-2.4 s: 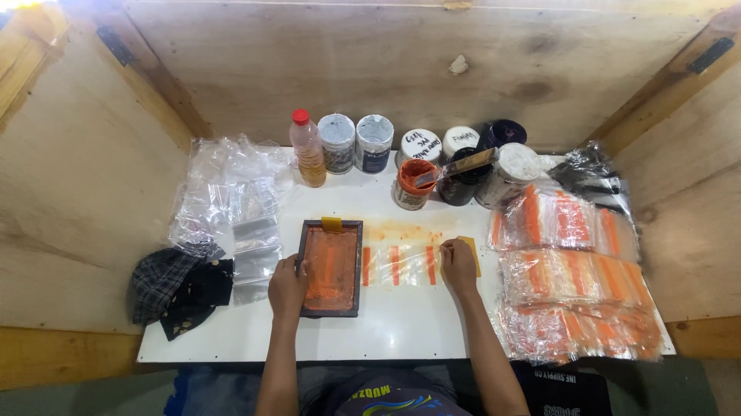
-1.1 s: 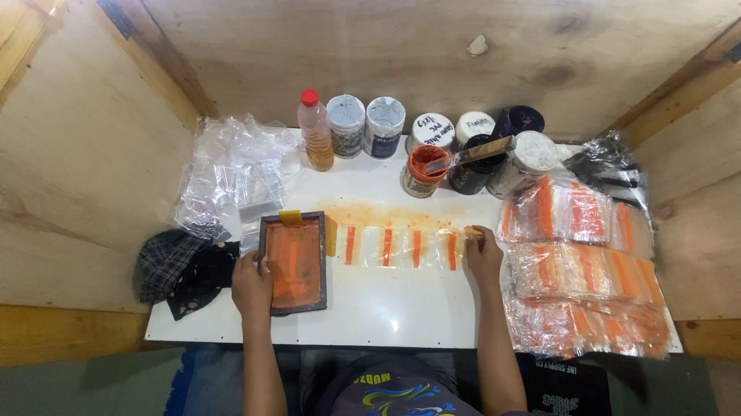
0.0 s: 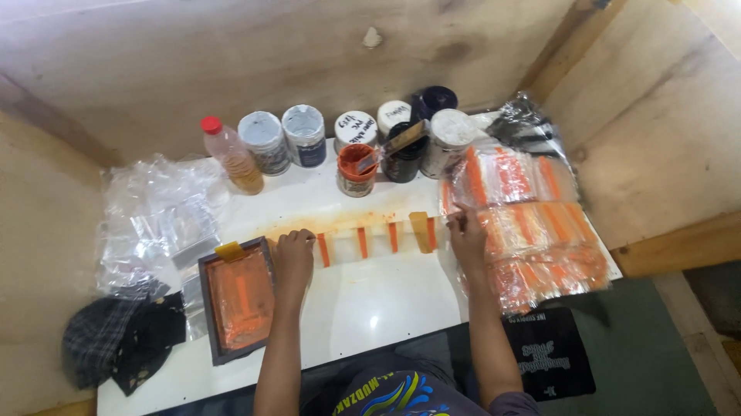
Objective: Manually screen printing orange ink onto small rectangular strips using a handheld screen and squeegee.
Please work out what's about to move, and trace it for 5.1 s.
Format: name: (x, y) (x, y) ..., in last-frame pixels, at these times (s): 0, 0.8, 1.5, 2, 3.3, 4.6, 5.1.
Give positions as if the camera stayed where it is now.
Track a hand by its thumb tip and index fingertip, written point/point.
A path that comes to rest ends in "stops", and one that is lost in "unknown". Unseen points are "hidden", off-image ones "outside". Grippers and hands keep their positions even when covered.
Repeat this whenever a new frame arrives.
dark-framed printing screen with orange ink: (241, 300) (241, 300) (241, 300) (241, 300) (242, 298) (389, 248) (415, 235)
small yellow squeegee: (229, 251) (229, 251) (229, 251) (229, 251) (229, 252) (380, 205) (409, 194)
clear plastic strip with orange stripes: (377, 239) (536, 212) (534, 227) (526, 227) (519, 232) stops
left hand: (313, 242)/(313, 241) (453, 218)/(449, 215) (469, 229)/(470, 224) (467, 233)/(471, 224) (219, 312)/(201, 302) (369, 257)/(356, 249) (393, 252)/(385, 235)
right hand: (454, 219)/(456, 204) (629, 201)/(646, 183) (606, 200)/(619, 177) (587, 208)/(593, 191) (413, 221)/(411, 209) (441, 219)/(434, 211) (453, 228)/(445, 222)

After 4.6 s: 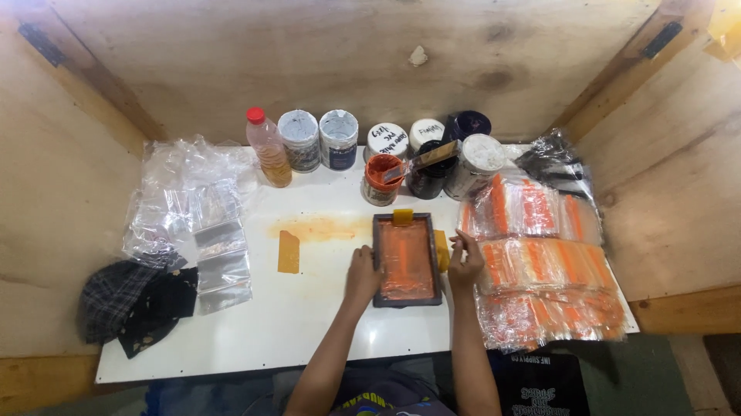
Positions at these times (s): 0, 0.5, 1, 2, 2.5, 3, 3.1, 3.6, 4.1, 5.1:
dark-framed printing screen with orange ink: (405, 260) (434, 251) stops
small yellow squeegee: (403, 216) (433, 210) stops
clear plastic strip: hidden hidden hidden hidden (161, 251) (317, 248) (333, 254) (325, 244) (332, 249) (331, 252)
left hand: (384, 266)/(373, 256) (409, 265)/(403, 247) (250, 249)/(236, 243) (192, 257)/(173, 256) (162, 248)/(162, 243) (324, 261)/(327, 259) (357, 263)/(348, 258) (296, 251)/(290, 250) (282, 260)/(270, 247) (329, 254)/(313, 236)
right hand: (462, 240)/(456, 231) (473, 251)/(465, 244) (447, 253)/(436, 245) (447, 249)/(437, 242) (445, 249)/(436, 239) (334, 268)/(348, 232) (334, 260)/(345, 234) (380, 237)/(377, 230) (387, 251)/(396, 224) (341, 270)/(336, 251)

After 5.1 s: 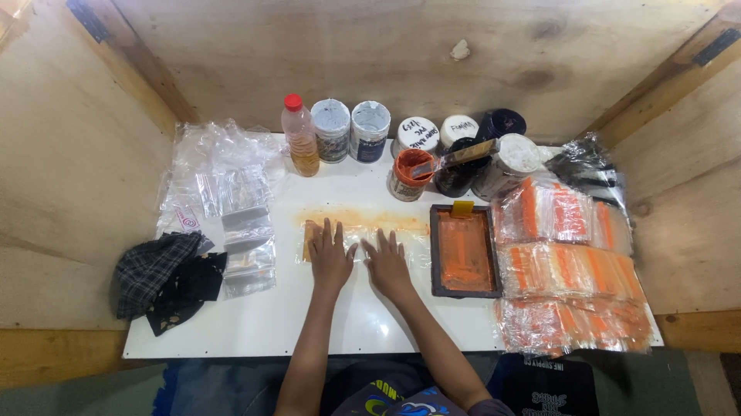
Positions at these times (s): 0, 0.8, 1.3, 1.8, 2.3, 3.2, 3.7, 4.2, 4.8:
dark-framed printing screen with orange ink: (464, 251) (464, 251) (468, 250) (464, 250) (437, 247) (434, 252) (417, 254) (369, 251) (415, 251)
small yellow squeegee: (463, 208) (463, 208) (465, 209) (463, 208) (440, 200) (438, 207) (418, 210) (369, 205) (415, 208)
left hand: (355, 244)/(339, 225) (346, 241)/(336, 221) (444, 253)/(440, 233) (441, 254)/(433, 237) (415, 248)/(404, 229) (410, 252)/(403, 235) (394, 259)/(385, 240) (343, 256)/(336, 238) (391, 254)/(383, 237)
right hand: (366, 261)/(362, 242) (405, 249)/(409, 234) (458, 241)/(453, 226) (465, 244)/(459, 227) (483, 246)/(488, 229) (475, 252)/(477, 237) (460, 250)/(459, 235) (425, 246)/(419, 230) (465, 245)/(462, 230)

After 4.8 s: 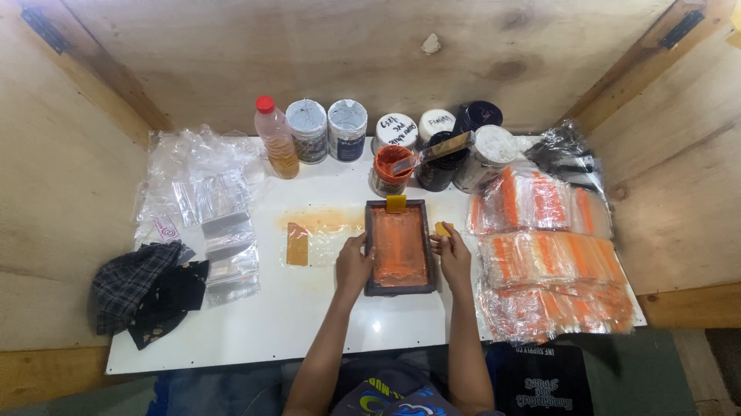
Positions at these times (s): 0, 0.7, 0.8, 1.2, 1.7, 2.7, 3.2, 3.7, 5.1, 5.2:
small yellow squeegee: (396, 203) (400, 203) (401, 203) (400, 203) (400, 204) (400, 204) (397, 226) (399, 257) (397, 272) (397, 267)
left hand: (374, 251)/(366, 234) (379, 252)/(370, 235) (379, 251)/(371, 234) (379, 251)/(375, 237) (371, 256)/(374, 240) (371, 267)/(373, 240) (373, 270)/(375, 238) (370, 278)/(374, 238) (369, 269)/(373, 237) (368, 271)/(374, 237)
right hand: (447, 238)/(444, 223) (449, 240)/(447, 225) (449, 241)/(447, 225) (449, 240)/(447, 225) (456, 161)/(475, 148) (408, 189)/(409, 182) (406, 229)/(399, 222) (406, 260)/(400, 252) (408, 273)/(402, 272) (403, 270)/(400, 267)

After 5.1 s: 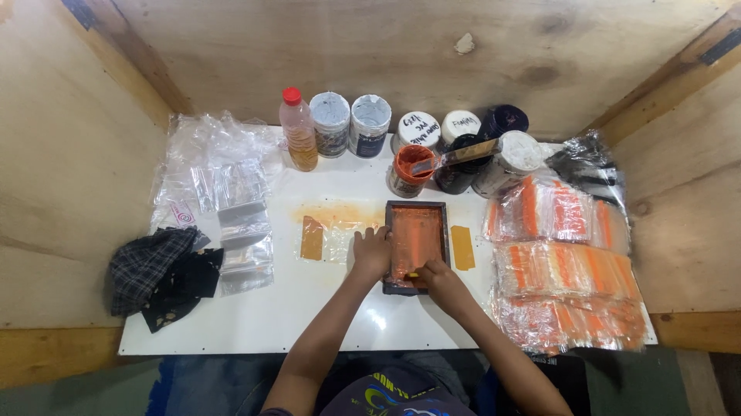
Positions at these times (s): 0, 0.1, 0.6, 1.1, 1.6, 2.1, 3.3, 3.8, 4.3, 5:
small yellow squeegee: (412, 275) (413, 270) (412, 229) (409, 230) (411, 267) (412, 229) (409, 215) (414, 262) (428, 215) (409, 212)
right hand: (422, 277)/(417, 275) (418, 273)/(415, 270) (419, 229)/(415, 226) (416, 232)/(410, 232) (420, 270)/(415, 266) (419, 231)/(413, 228) (414, 216)/(409, 215) (416, 267)/(414, 262) (423, 218)/(431, 219) (411, 215)/(412, 217)

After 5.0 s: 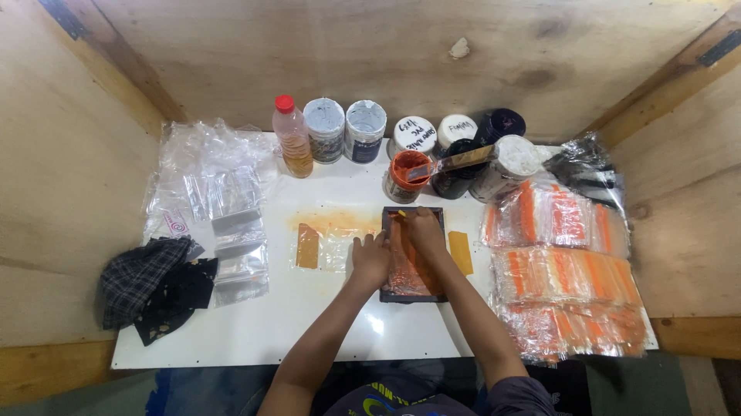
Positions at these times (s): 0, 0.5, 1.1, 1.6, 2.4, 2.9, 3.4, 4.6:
small yellow squeegee: (401, 215) (399, 245) (405, 218) (400, 225) (420, 216) (413, 256) (411, 241) (416, 239)
right hand: (403, 218)/(405, 219) (401, 254)/(402, 249) (407, 219)/(403, 215) (405, 225)/(402, 222) (427, 218)/(423, 217) (417, 264)/(414, 258) (418, 243)/(416, 240) (424, 242)/(420, 237)

